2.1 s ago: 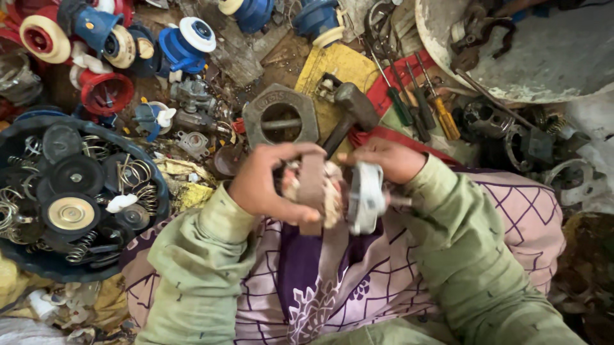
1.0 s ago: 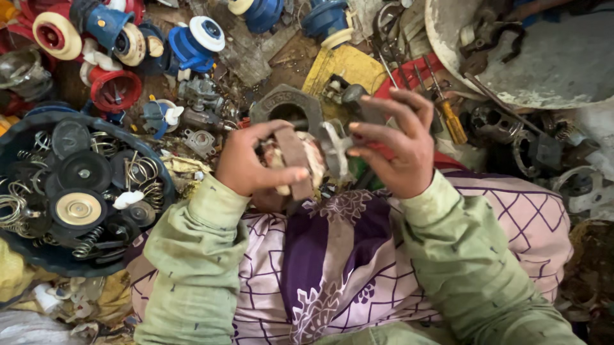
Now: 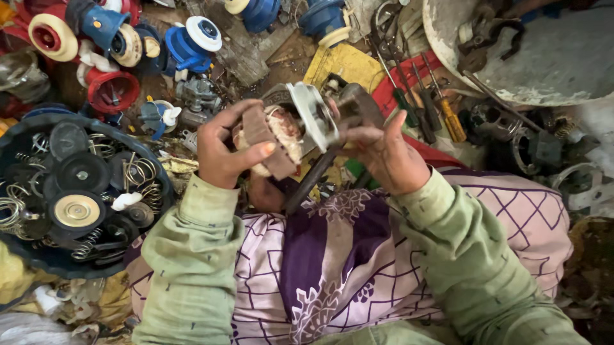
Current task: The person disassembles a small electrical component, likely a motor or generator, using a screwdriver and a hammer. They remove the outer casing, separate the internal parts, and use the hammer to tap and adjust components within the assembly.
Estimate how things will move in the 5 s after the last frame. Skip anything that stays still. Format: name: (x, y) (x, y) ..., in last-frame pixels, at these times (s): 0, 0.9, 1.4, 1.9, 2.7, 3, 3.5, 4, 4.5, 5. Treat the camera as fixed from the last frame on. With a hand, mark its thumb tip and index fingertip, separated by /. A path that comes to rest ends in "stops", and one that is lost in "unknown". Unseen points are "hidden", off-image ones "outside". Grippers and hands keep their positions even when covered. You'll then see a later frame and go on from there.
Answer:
copper-wound motor stator: (271, 140) (260, 142) (266, 169) (286, 162) (271, 175) (271, 165) (277, 156) (290, 158) (299, 154) (199, 134)
rotor with silver end bracket: (313, 117) (306, 120) (324, 153) (335, 153) (333, 175) (327, 151) (331, 141) (333, 158) (335, 137) (399, 93)
dark steel hammer: (340, 139) (340, 139) (340, 139) (340, 139) (340, 139) (340, 139) (340, 139) (340, 139) (351, 102) (331, 110)
left hand: (269, 149)/(260, 107) (267, 154)/(254, 107) (261, 181)/(270, 124) (293, 178)/(283, 125) (266, 188)/(280, 134) (260, 173)/(273, 123) (275, 164)/(275, 120) (302, 170)/(285, 125) (324, 174)/(290, 122) (190, 129)/(178, 92)
right hand: (400, 115)/(338, 139) (414, 118)/(325, 138) (419, 113)/(341, 156) (378, 171)/(354, 118) (363, 147)/(345, 127) (356, 167)/(346, 163) (381, 126)/(378, 101) (328, 200)/(323, 122) (332, 166)/(327, 122) (376, 124)/(412, 74)

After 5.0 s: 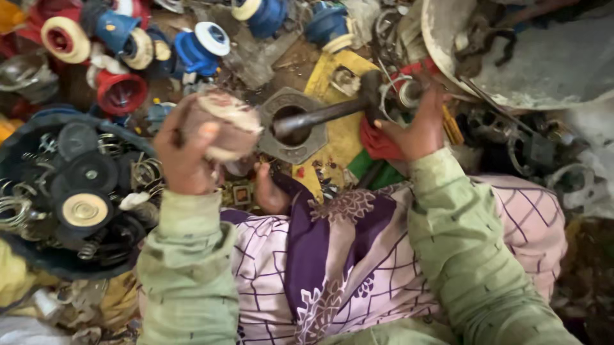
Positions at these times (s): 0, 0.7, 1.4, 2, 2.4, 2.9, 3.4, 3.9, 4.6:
copper-wound motor stator: (223, 127) (263, 124) (245, 163) (244, 150) (212, 112) (59, 157) (69, 144) (68, 161) (68, 161)
rotor with silver end bracket: (403, 95) (407, 94) (405, 94) (405, 95) (403, 96) (404, 95) (407, 96) (388, 117) (355, 136)
left hand: (211, 124)/(198, 89) (272, 159)/(247, 91) (176, 136)/(260, 121) (178, 117)/(252, 109) (152, 97)/(190, 75) (74, 160)/(21, 139) (113, 138)/(31, 120) (338, 148)/(323, 116) (366, 176)/(328, 113)
right hand: (380, 124)/(415, 76) (386, 114)/(423, 74) (384, 112)/(420, 74) (383, 112)/(419, 74) (382, 112)/(416, 74) (382, 112)/(418, 75) (388, 105)/(417, 76) (437, 91)/(391, 88) (365, 141)/(360, 114)

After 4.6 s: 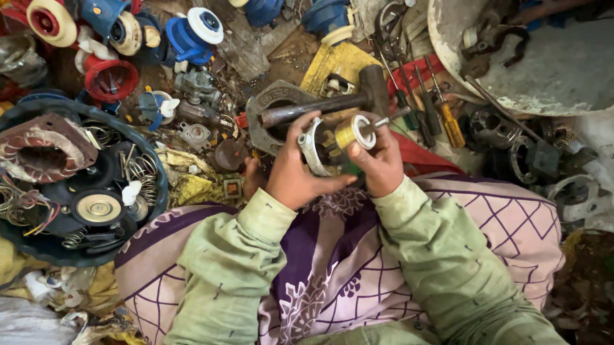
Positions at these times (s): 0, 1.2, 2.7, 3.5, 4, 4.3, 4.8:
rotor with silver end bracket: (342, 139) (340, 132) (191, 119) (240, 131) (233, 119) (248, 127) (269, 130)
green-handled screwdriver: (400, 96) (400, 96) (400, 96) (395, 98) (320, 168) (308, 154) (322, 146)
left hand: (352, 181)/(315, 113) (286, 120)/(292, 128) (133, 117)/(179, 94) (176, 112)/(210, 92) (179, 100)/(203, 94) (198, 97)/(228, 99) (212, 97)/(252, 99)
right hand: (352, 145)/(351, 115) (340, 159)/(363, 119) (411, 111)/(423, 98) (402, 98)/(410, 99) (351, 188)/(343, 160) (324, 178)/(320, 155) (327, 174)/(318, 154)

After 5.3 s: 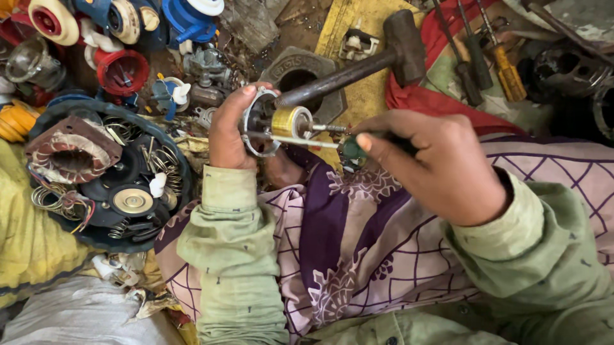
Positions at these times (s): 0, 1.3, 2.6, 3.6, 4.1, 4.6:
rotor with silver end bracket: (283, 123) (295, 139) outside (360, 294) (359, 297) (357, 291)
green-handled screwdriver: (343, 147) (341, 150) outside outside outside outside
left hand: (242, 90)/(265, 88) (271, 107)/(283, 101) outside (341, 264)/(357, 262) (345, 273)/(355, 264) (341, 265)/(353, 258)
right hand: (363, 144)/(362, 128) (353, 164)/(348, 145) outside outside outside outside

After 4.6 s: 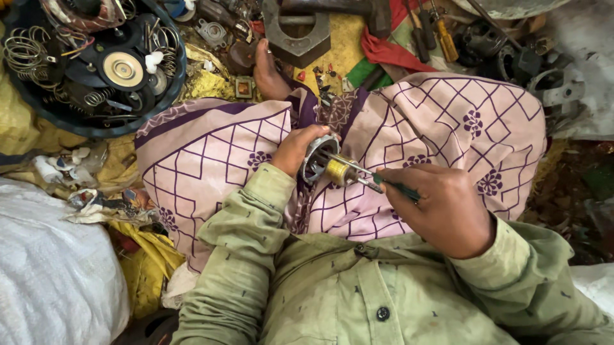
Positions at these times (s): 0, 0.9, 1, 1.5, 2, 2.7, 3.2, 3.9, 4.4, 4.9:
rotor with silver end bracket: (332, 167) (331, 162) (329, 163) (329, 163) (329, 164) (329, 162) (328, 162) (328, 160) (325, 158) (323, 157)
green-handled screwdriver: (375, 176) (359, 173) (363, 171) (369, 170) (369, 167) (369, 161) (364, 161) (362, 155) (344, 156) (350, 153)
left hand: (322, 137)/(331, 136) (317, 133)/(329, 134) (319, 140)/(325, 132) (313, 125)/(330, 135) (313, 126)/(329, 137) (310, 125)/(324, 134) (310, 125)/(324, 135) (306, 126)/(322, 132) stops
right hand: (390, 191)/(383, 174) (374, 192)/(371, 173) (381, 195)/(360, 165) (379, 179)/(377, 165) (380, 172)/(377, 161) (379, 164)/(377, 156) (373, 164)/(372, 156) (367, 163)/(365, 156) (369, 179)/(352, 150) (375, 165)/(379, 161)

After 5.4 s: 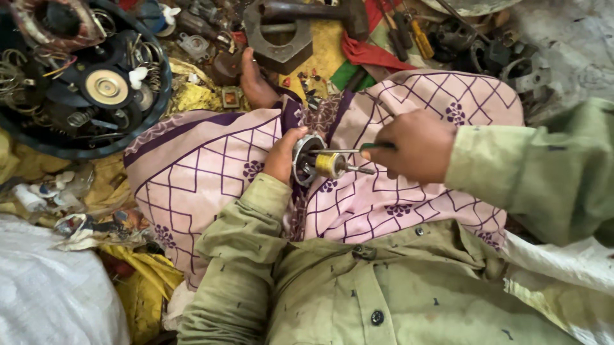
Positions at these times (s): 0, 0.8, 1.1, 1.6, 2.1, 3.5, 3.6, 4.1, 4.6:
right hand: (371, 155)/(388, 161) (382, 160)/(376, 144) (376, 158)/(371, 141) (373, 165)/(369, 147) (370, 165)/(354, 146) (380, 155)/(364, 137) (383, 158)/(352, 139) (384, 160)/(357, 141) (387, 155)/(361, 143)

